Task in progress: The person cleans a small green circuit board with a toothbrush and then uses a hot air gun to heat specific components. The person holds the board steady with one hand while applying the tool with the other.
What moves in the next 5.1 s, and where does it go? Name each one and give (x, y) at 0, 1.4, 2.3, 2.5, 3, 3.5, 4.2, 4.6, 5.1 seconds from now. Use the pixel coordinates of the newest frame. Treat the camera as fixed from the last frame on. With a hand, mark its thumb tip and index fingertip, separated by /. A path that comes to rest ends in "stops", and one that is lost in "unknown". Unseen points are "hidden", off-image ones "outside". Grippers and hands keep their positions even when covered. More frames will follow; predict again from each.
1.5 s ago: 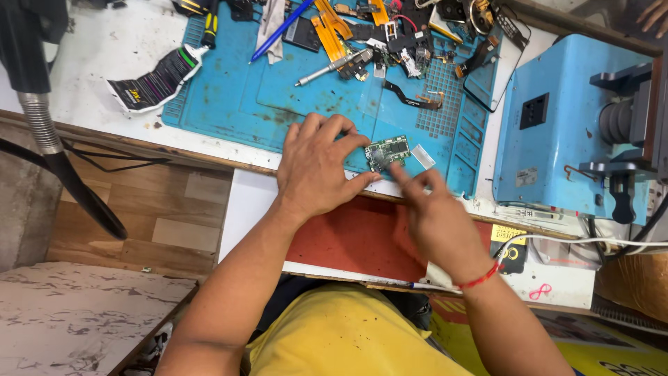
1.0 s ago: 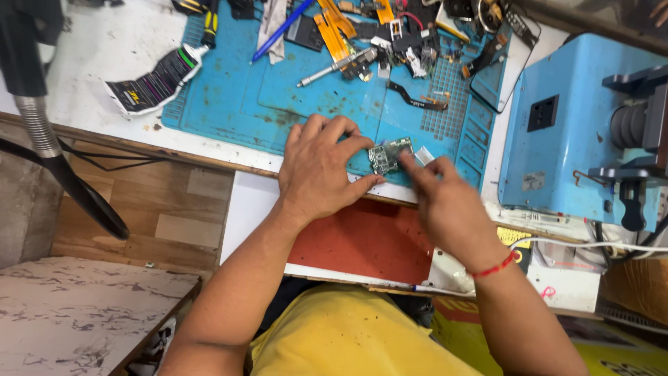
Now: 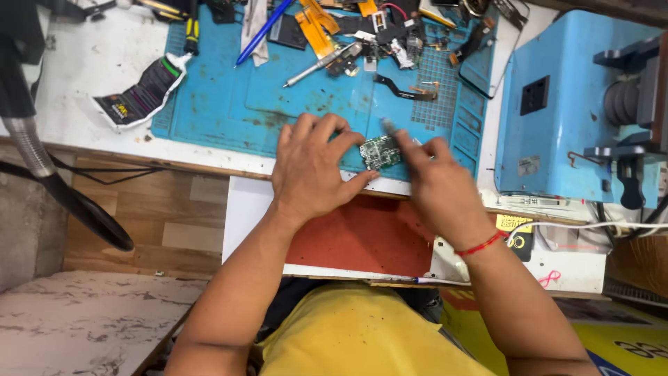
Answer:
purple and green toothbrush: (400, 138) (402, 155) (410, 167) (416, 144) (438, 157) (420, 156) (420, 160) (399, 164) (420, 155)
small green circuit board: (381, 153) (388, 145) (392, 155) (393, 156) (398, 158) (404, 156) (407, 153) (405, 148) (404, 144)
left hand: (373, 179)/(361, 144) (381, 173)/(365, 138) (385, 182)/(370, 147) (383, 181)/(368, 149) (386, 185)/(373, 150) (394, 180)/(378, 147) (399, 180)/(383, 146) (395, 175)/(381, 141) (396, 170)/(380, 136)
right hand: (411, 178)/(397, 140) (421, 180)/(406, 148) (426, 193)/(412, 152) (428, 181)/(419, 149) (443, 197)/(430, 157) (437, 203)/(418, 158) (439, 207)/(416, 159) (432, 200)/(410, 151) (442, 188)/(422, 140)

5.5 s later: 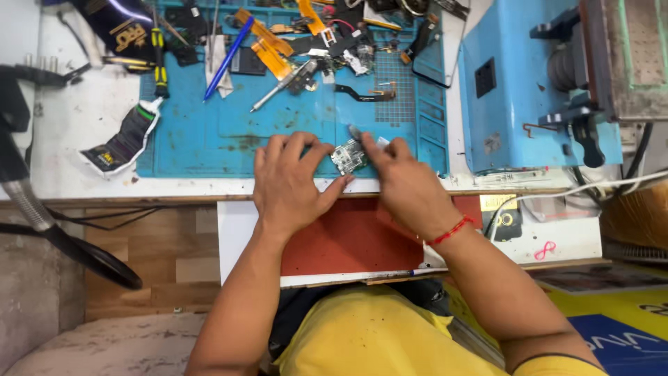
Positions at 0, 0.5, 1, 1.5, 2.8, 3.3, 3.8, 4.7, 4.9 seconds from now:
purple and green toothbrush: (363, 140) (368, 151) (352, 162) (361, 169) (363, 162) (356, 167) (372, 154) (375, 177) (366, 161)
left hand: (349, 178)/(332, 150) (347, 181)/(329, 152) (349, 181)/(324, 140) (348, 181)/(325, 138) (347, 182)/(332, 152) (349, 182)/(332, 152) (348, 182)/(332, 152) (351, 184)/(332, 155) (351, 190)/(332, 160)
right hand: (389, 192)/(364, 141) (394, 186)/(368, 148) (385, 198)/(358, 152) (384, 194)/(358, 159) (391, 194)/(365, 157) (394, 192)/(368, 155) (398, 185)/(372, 145) (391, 196)/(373, 160) (390, 196)/(370, 155)

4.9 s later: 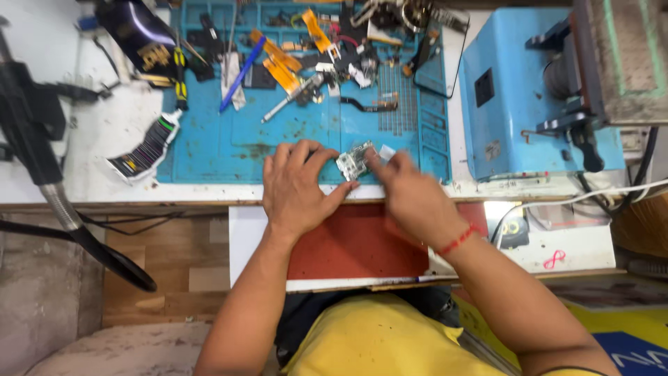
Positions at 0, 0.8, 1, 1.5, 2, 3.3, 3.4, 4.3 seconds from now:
purple and green toothbrush: (369, 159) (364, 170) (369, 158) (372, 160) (379, 160) (355, 163) (369, 138) (367, 196)
left hand: (354, 186)/(335, 157) (355, 187)/(336, 157) (357, 183)/(336, 154) (357, 193)/(337, 167) (354, 188)/(334, 161) (345, 181)/(323, 143) (347, 182)/(324, 144) (382, 237)/(358, 199)
right hand: (394, 194)/(374, 153) (397, 201)/(370, 161) (394, 196)/(365, 154) (394, 189)/(370, 159) (394, 187)/(377, 157) (385, 178)/(360, 151) (389, 176)/(363, 148) (370, 209)/(363, 189)

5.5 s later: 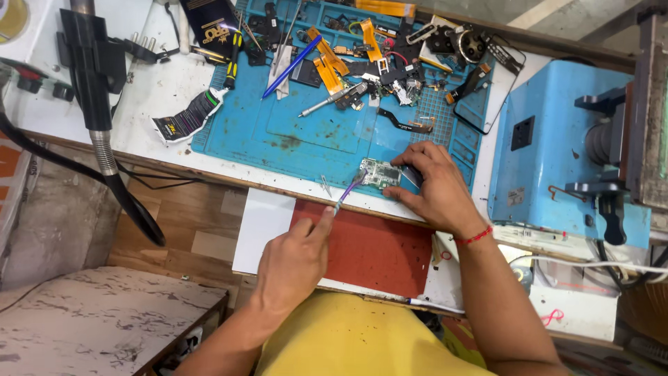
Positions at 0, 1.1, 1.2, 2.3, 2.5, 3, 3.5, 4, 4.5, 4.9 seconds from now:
purple and green toothbrush: (338, 204) (360, 197) (358, 209) (372, 205) (383, 189) (353, 205) (351, 194) (350, 183) (348, 207) (345, 172)
small green circuit board: (380, 174) (378, 170) (379, 171) (378, 169) (375, 169) (377, 171) (374, 165) stops
left hand: (318, 239)/(329, 210) (349, 228)/(351, 202) (344, 237)/(351, 205) (364, 221)/(362, 208) (372, 215)/(363, 221) (336, 242)/(346, 207) (331, 234)/(340, 199) (330, 228)/(340, 195) (326, 236)/(338, 206) (335, 207)/(340, 179)
right hand: (389, 191)/(395, 163) (398, 187)/(396, 161) (398, 186)/(395, 161) (395, 183)/(398, 160) (399, 179)/(404, 154) (396, 181)/(395, 157) (379, 181)/(385, 152) stops

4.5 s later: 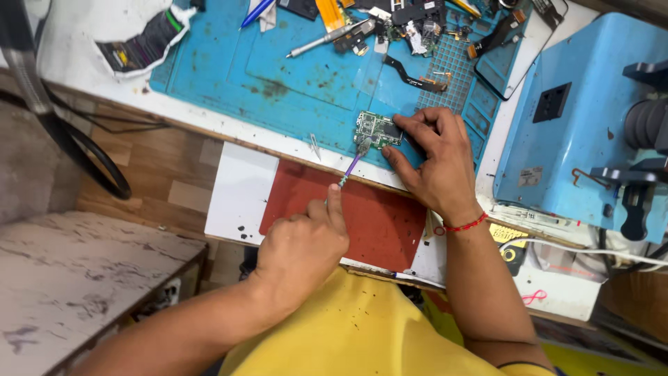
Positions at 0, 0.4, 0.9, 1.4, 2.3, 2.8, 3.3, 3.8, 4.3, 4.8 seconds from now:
purple and green toothbrush: (343, 180) (343, 138) (346, 178) (350, 150) (355, 177) (359, 175) (367, 170) (441, 179) (411, 164) (373, 139)
small green circuit board: (378, 132) (378, 131) (378, 131) (379, 127) (379, 132) (379, 133) (378, 132) (374, 134) (369, 142) (370, 140)
left hand: (316, 211)/(331, 177) (329, 180)/(337, 146) (322, 210)/(336, 175) (330, 194)/(339, 162) (324, 214)/(342, 176) (334, 206)/(350, 172) (357, 184)/(371, 173) (362, 156)/(378, 90) (356, 162)/(373, 86) (357, 160)/(371, 87)
right hand: (386, 152)/(398, 119) (385, 152)/(397, 121) (384, 152)/(398, 120) (385, 150)/(399, 121) (387, 152)/(397, 120) (391, 154)/(402, 125) (376, 193)/(373, 168) (447, 201)/(446, 173) (432, 194)/(395, 148) (405, 192)/(387, 146)

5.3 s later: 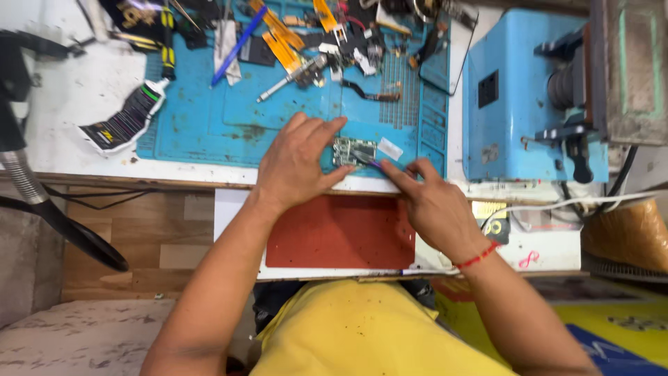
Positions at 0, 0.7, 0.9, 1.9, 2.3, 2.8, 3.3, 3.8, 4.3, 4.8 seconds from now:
purple and green toothbrush: (382, 165) (369, 165) (352, 165) (366, 159) (359, 169) (374, 150) (372, 162) (357, 172) (367, 159) (376, 158)
left hand: (349, 171)/(346, 119) (349, 180)/(339, 126) (348, 175)/(335, 124) (351, 178)/(340, 132) (350, 177)/(338, 129) stops
right hand: (403, 196)/(378, 163) (397, 200)/(368, 159) (391, 197)/(359, 160) (385, 197)/(364, 165) (391, 196)/(363, 160) (393, 194)/(367, 157) (396, 194)/(371, 161) (395, 196)/(367, 161) (392, 196)/(366, 160) (397, 208)/(380, 162)

